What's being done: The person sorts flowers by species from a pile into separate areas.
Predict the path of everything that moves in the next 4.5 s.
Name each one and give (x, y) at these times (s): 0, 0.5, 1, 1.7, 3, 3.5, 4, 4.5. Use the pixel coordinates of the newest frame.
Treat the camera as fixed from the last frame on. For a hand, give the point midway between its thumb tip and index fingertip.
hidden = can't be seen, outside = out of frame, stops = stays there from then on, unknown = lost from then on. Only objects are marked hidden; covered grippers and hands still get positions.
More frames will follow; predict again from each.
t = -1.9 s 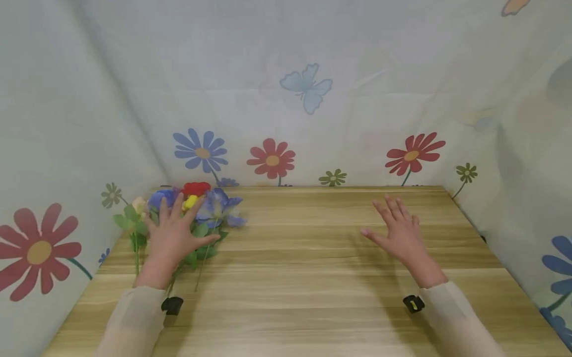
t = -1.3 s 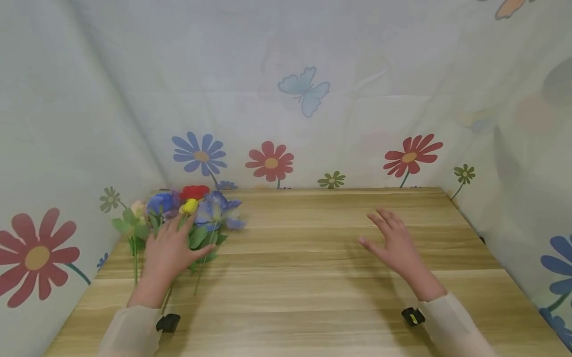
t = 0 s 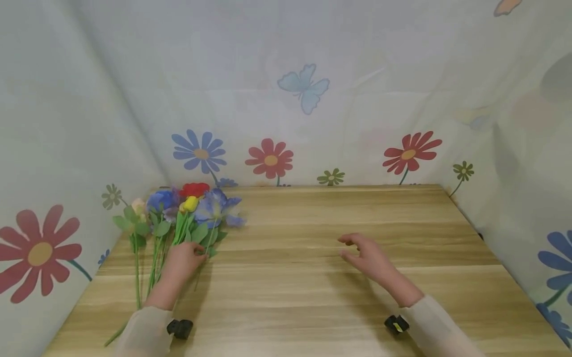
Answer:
blue iris flower: (215, 212) (216, 212) (225, 209) (256, 187) (290, 179) (290, 178) (300, 179) (329, 181)
left hand: (203, 252) (204, 253) (217, 247) (249, 233) (286, 223) (288, 221) (285, 220) (258, 230)
right hand: (333, 244) (324, 245) (317, 242) (307, 236) (287, 233) (289, 233) (303, 235) (333, 234)

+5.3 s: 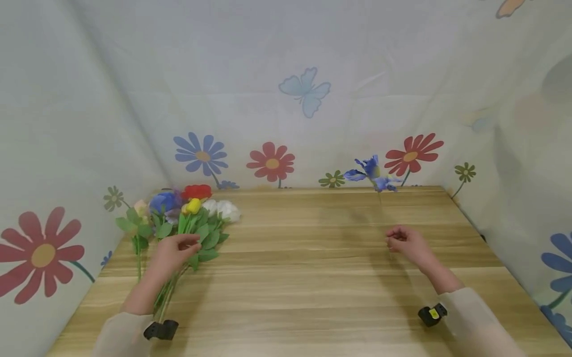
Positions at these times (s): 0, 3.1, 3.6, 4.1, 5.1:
blue iris flower: (376, 182) hidden (441, 208) stops
pale yellow tulip: (181, 228) (178, 238) (176, 230) (176, 219) (206, 198)
left hand: (198, 240) (164, 265) (161, 258) (168, 241) (201, 218)

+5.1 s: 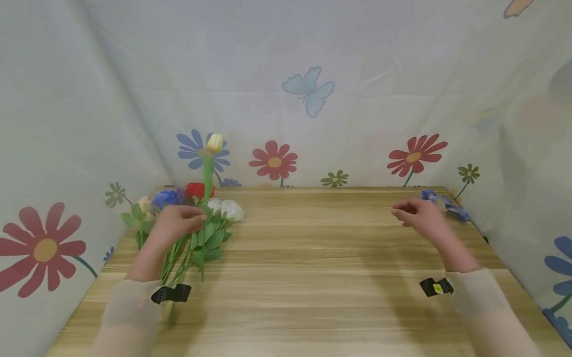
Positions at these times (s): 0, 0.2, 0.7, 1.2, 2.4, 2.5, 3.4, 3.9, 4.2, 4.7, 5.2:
pale yellow tulip: (208, 194) (213, 192) (234, 189) (258, 188) (286, 184) (285, 184) (309, 185) (336, 192) (352, 202) (378, 215) (397, 229)
left hand: (203, 216) (209, 213) (230, 207) (254, 205) (281, 201) (282, 201) (266, 212) (238, 225) (220, 232) (194, 242) (180, 259)
right hand: (383, 209) (374, 210) (341, 214) (307, 224) (278, 245) (279, 244) (312, 238) (343, 243) (359, 249) (387, 259) (404, 268)

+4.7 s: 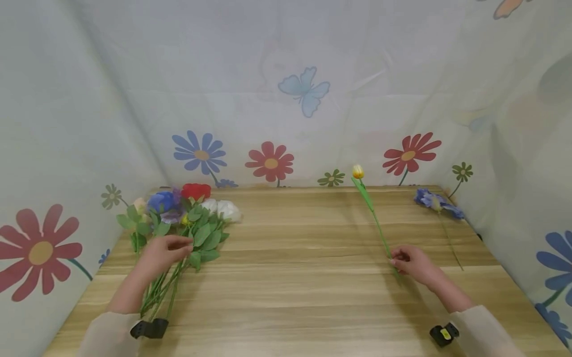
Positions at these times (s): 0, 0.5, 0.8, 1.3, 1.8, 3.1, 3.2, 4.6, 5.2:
pale yellow tulip: (374, 213) (392, 227) (395, 232) (395, 235) (391, 236) stops
white rose with leafy stem: (198, 233) (198, 233) (198, 233) (200, 235) (197, 232) (204, 218) (206, 215) (264, 209) (280, 208)
left hand: (190, 242) (176, 260) (173, 269) (173, 270) (172, 267) (177, 245) (179, 242) (255, 226) (274, 222)
right hand: (383, 257) (400, 266) (404, 270) (407, 274) (406, 274) (389, 240) (383, 237) (304, 233) (276, 242)

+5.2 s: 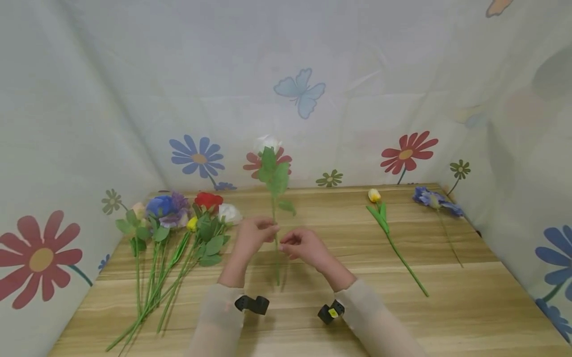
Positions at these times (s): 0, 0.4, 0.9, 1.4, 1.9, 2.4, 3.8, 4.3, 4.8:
white rose with leafy stem: (273, 208) (275, 209) (280, 217) (287, 226) (297, 235) (295, 238) (299, 245) (304, 236) (304, 236)
white rose with leafy stem: (209, 244) (209, 244) (209, 244) (209, 244) (209, 244) (206, 244) (201, 232) (207, 225) (214, 219)
left hand: (272, 223) (277, 223) (271, 227) (229, 239) (191, 257) (186, 265) (196, 242) (205, 233) (211, 224)
right hand: (275, 243) (274, 245) (283, 250) (298, 258) (309, 266) (309, 269) (309, 275) (309, 262) (301, 250)

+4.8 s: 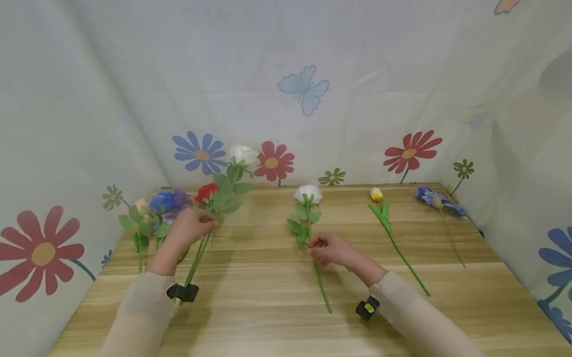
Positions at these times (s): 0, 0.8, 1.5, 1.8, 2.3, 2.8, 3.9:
white rose with leafy stem: (217, 216) (213, 220) (255, 215) (266, 216) (272, 218) (287, 221) (337, 233)
left hand: (214, 221) (212, 224) (251, 215) (260, 216) (266, 217) (262, 217) (198, 243)
right hand: (303, 249) (297, 246) (271, 242) (264, 242) (265, 244) (281, 246) (332, 248)

